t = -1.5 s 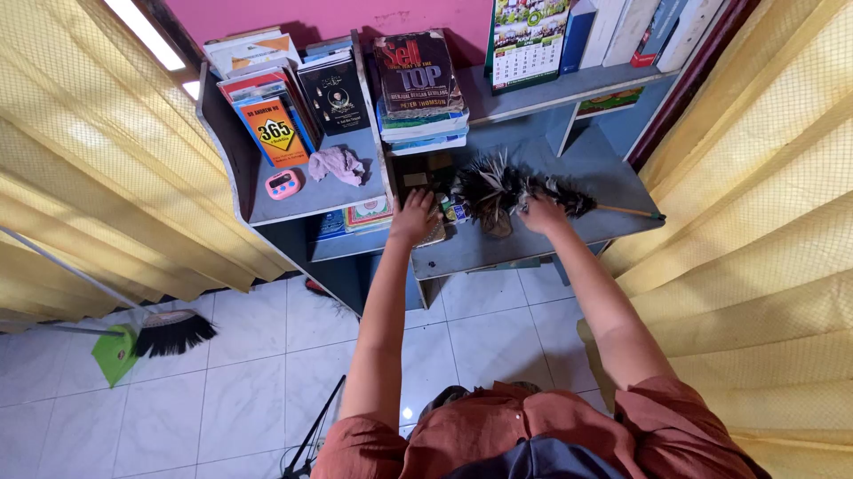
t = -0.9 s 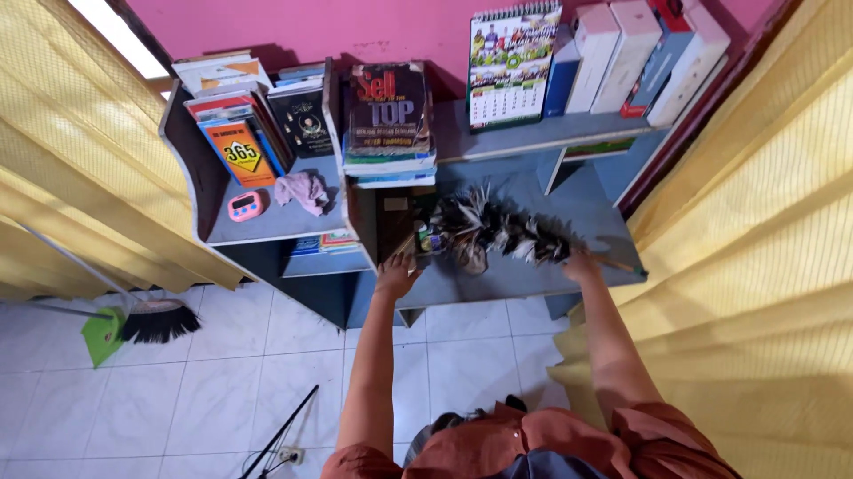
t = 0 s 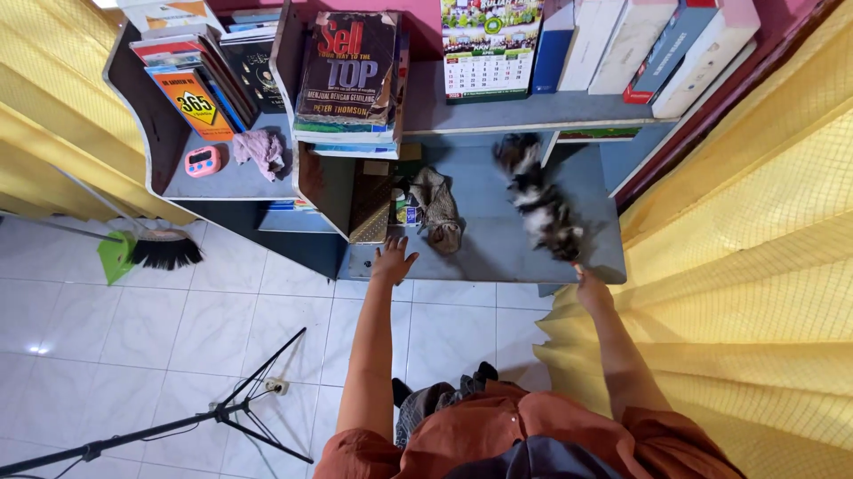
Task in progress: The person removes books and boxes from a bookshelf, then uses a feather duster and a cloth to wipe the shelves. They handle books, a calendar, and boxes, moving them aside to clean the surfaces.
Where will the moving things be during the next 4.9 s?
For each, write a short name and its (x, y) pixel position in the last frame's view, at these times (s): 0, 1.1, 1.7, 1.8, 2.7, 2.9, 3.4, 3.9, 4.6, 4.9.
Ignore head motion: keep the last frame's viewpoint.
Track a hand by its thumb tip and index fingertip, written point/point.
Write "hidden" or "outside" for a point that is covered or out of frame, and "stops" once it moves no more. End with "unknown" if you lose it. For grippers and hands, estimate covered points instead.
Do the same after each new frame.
feather duster: (542, 210) (537, 219) (497, 224) (498, 221) (490, 221) (493, 216) (477, 194) stops
grey-brown cloth: (437, 212) (431, 214) (428, 219) (428, 221) (419, 206) (426, 217) (423, 214) (419, 201) stops
dark 'Sell Your Way to the Top' book: (349, 65) (349, 65) (349, 65) (349, 65) (349, 65) (349, 65) (349, 65) (349, 65) (338, 42) (351, 43)
blue textbook with soccer ball cover: (344, 128) (344, 128) (344, 128) (344, 128) (344, 128) (344, 128) (344, 128) (344, 128) (344, 128) (330, 101)
left hand: (421, 251)/(406, 232) (450, 261)/(443, 230) (449, 280)/(443, 250) (449, 280)/(442, 251) (448, 249)/(443, 218) (445, 225)/(442, 192) (426, 205)/(419, 168) (371, 168)/(360, 147) (302, 99)/(285, 91) (303, 105)/(314, 111)
right hand: (578, 272)/(578, 271) (560, 281)/(562, 280) (554, 273)/(557, 273) (556, 268)/(559, 268) (532, 241)/(539, 226) (516, 216)/(522, 199) (477, 204)/(482, 187) (415, 133)/(415, 117) (360, 82)/(403, 55) (374, 80)/(396, 60)

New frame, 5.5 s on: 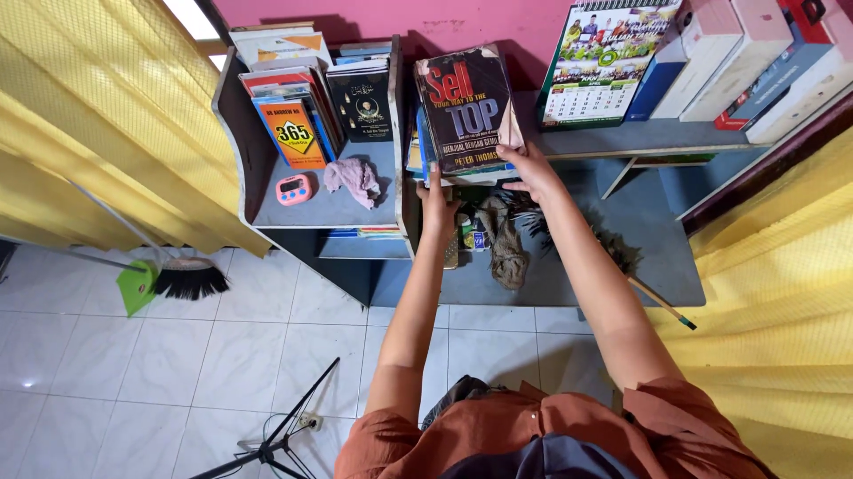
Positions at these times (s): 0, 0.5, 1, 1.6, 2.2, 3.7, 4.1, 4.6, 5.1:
dark 'Sell Your Way to the Top' book: (469, 110) (472, 128) (479, 129) (483, 131) (489, 130) (492, 131) (492, 132) (524, 194) (551, 285)
blue textbook with soccer ball cover: (446, 146) (436, 150) (435, 150) (436, 149) (439, 144) (446, 144) (442, 143) (459, 137) (467, 141)
left hand: (434, 167)/(419, 179) (437, 173)/(457, 173) (440, 175)/(455, 173) (443, 177)/(451, 175) (441, 175)/(452, 177) (446, 179)/(450, 178) (443, 178)/(449, 180) (434, 187)/(438, 188) (437, 188)/(443, 189)
right hand: (498, 148)/(504, 142) (504, 163)/(510, 152) (510, 167)/(516, 160) (514, 167)/(517, 161) (519, 168)/(520, 164) (525, 168)/(524, 161) (522, 175)/(526, 160) (562, 238)/(558, 230) (572, 333)/(572, 327)

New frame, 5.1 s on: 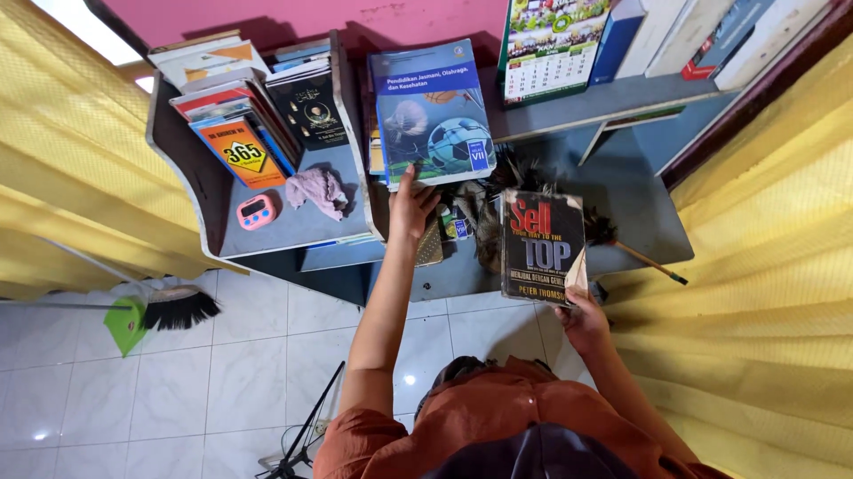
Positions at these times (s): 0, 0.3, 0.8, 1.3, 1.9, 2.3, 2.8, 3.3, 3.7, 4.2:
dark 'Sell Your Way to the Top' book: (542, 247) (547, 237) (531, 211) hidden hidden hidden hidden hidden hidden hidden
blue textbook with soccer ball cover: (431, 114) (444, 112) (462, 139) (509, 258) (528, 228) (526, 234) (519, 266) stops
Bahasa Indonesia textbook: (375, 149) (375, 149) (375, 149) (375, 149) (375, 149) (375, 149) (375, 149) (423, 127) (434, 137) (432, 138)
stack of books with purple Campus notebook: hidden hidden hidden (427, 192) (427, 192) (427, 192) (427, 192) (427, 192) (434, 207) (428, 211)
left hand: (409, 169)/(415, 170) (412, 170)/(423, 170) (424, 205)/(424, 203) (466, 322)/(452, 302) (494, 276)/(487, 284) (455, 245)/(456, 244) (450, 268)/(455, 267) (443, 276)/(451, 276) (440, 283)/(449, 282) (446, 289)/(456, 289)
right hand: (571, 291)/(570, 285) (571, 272)/(570, 266) (551, 228)/(548, 225) (561, 277)/(521, 267) (530, 229)/(529, 223) (527, 218)/(541, 191) (473, 153)/(455, 163) (458, 159)/(451, 160) (467, 165)/(459, 168) (458, 153)/(456, 152)

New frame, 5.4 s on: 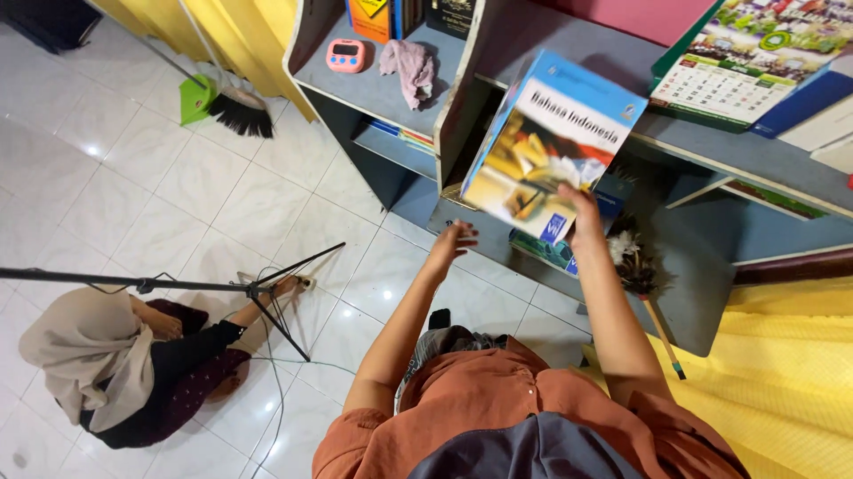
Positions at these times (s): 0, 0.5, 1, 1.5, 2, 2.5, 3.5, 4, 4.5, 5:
Bahasa Indonesia textbook: (553, 146) (555, 223) (573, 205) (647, 208) (553, 173) (569, 161) (567, 126) stops
stack of books with purple Campus notebook: (490, 153) (500, 216) (523, 201) (614, 203) stops
spiral desk calendar: (749, 61) (749, 61) (749, 61) (749, 61) (749, 61) (790, 34) (593, 229) (579, 232) stops
left hand: (458, 219)/(473, 225) (481, 233)/(488, 234) (465, 229)/(474, 232) (474, 224)/(489, 232) (503, 207)/(518, 215) (503, 204)/(518, 214) (530, 242)/(535, 200) (526, 243)/(534, 202) (526, 245)/(536, 205) (526, 251)/(542, 212)
right hand: (561, 186)/(553, 180) (560, 246)/(562, 235) (591, 218)/(599, 212) (663, 217)/(664, 215) (663, 150)/(670, 136) (824, 36)/outside (658, 235)/(681, 222) (634, 235)/(650, 219) (628, 232)/(644, 216) (620, 227)/(637, 210)

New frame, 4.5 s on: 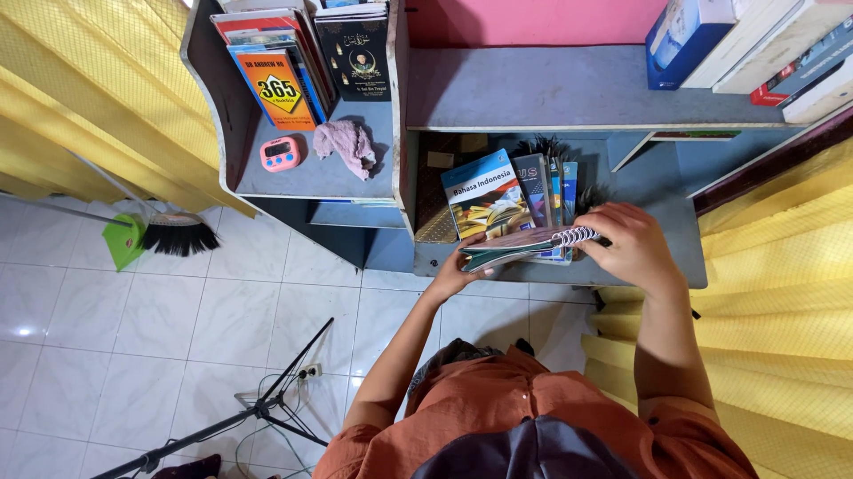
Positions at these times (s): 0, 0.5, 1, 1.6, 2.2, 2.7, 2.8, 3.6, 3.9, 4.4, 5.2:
spiral desk calendar: (530, 246) (528, 248) (527, 249) (530, 248) (500, 216) (474, 162) stops
small blue box: (688, 43) (688, 43) (688, 43) (688, 43) (688, 43) (688, 43) (688, 43) outside outside outside (641, 8)
white box with purple phone picture: (733, 40) (733, 40) (733, 40) (733, 40) (733, 40) (733, 40) (733, 40) outside outside outside outside
left hand: (492, 273)/(484, 233) (495, 280)/(492, 238) (498, 289)/(489, 245) (500, 287)/(492, 266) (480, 251)/(482, 247) (488, 223)/(493, 231) (492, 228)/(496, 233) (523, 230)/(525, 230) (525, 228)/(526, 231) (525, 224)/(521, 221) (537, 194)/(536, 186)
right hand: (574, 241)/(581, 224) (566, 240)/(573, 222) (561, 236)/(572, 210) (560, 235)/(574, 204) (602, 223)/(605, 202) (658, 174)/(664, 158) (681, 138)/(695, 121) (691, 28)/(801, 7) (691, 28)/(804, 6) (694, 18)/outside (691, 26)/outside

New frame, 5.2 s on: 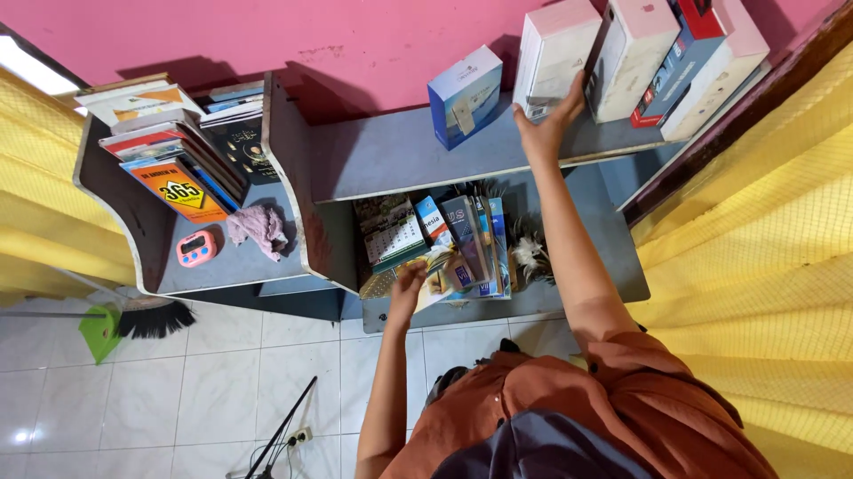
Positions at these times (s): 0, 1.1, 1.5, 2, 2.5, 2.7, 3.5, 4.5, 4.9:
small blue box: (465, 97) (414, 198) (375, 290) (359, 277) (347, 231) (353, 245) stops
white box with purple phone picture: (554, 57) (516, 223) (439, 262) (391, 222) stops
white iPhone box and red-blue box: (653, 60) (653, 60) (653, 60) (653, 60) (653, 60) (653, 60) (627, 53) (569, 146) (503, 272)
left hand: (423, 271)/(424, 261) (405, 220)/(391, 206) (360, 298)/(365, 295) (395, 280)/(349, 262) (389, 227)/(367, 197) (403, 232)/(370, 203) (399, 282)/(369, 265) (390, 329)/(382, 312) (428, 292)/(435, 280)
right hand: (516, 105)/(587, 68) (534, 231)/(526, 210) (449, 261)/(433, 266) (422, 229)/(425, 224) (522, 151)/(531, 133) (611, 91)/(670, 69) (590, 80)/(649, 33) (557, 182)/(601, 146) (549, 252)/(541, 233)

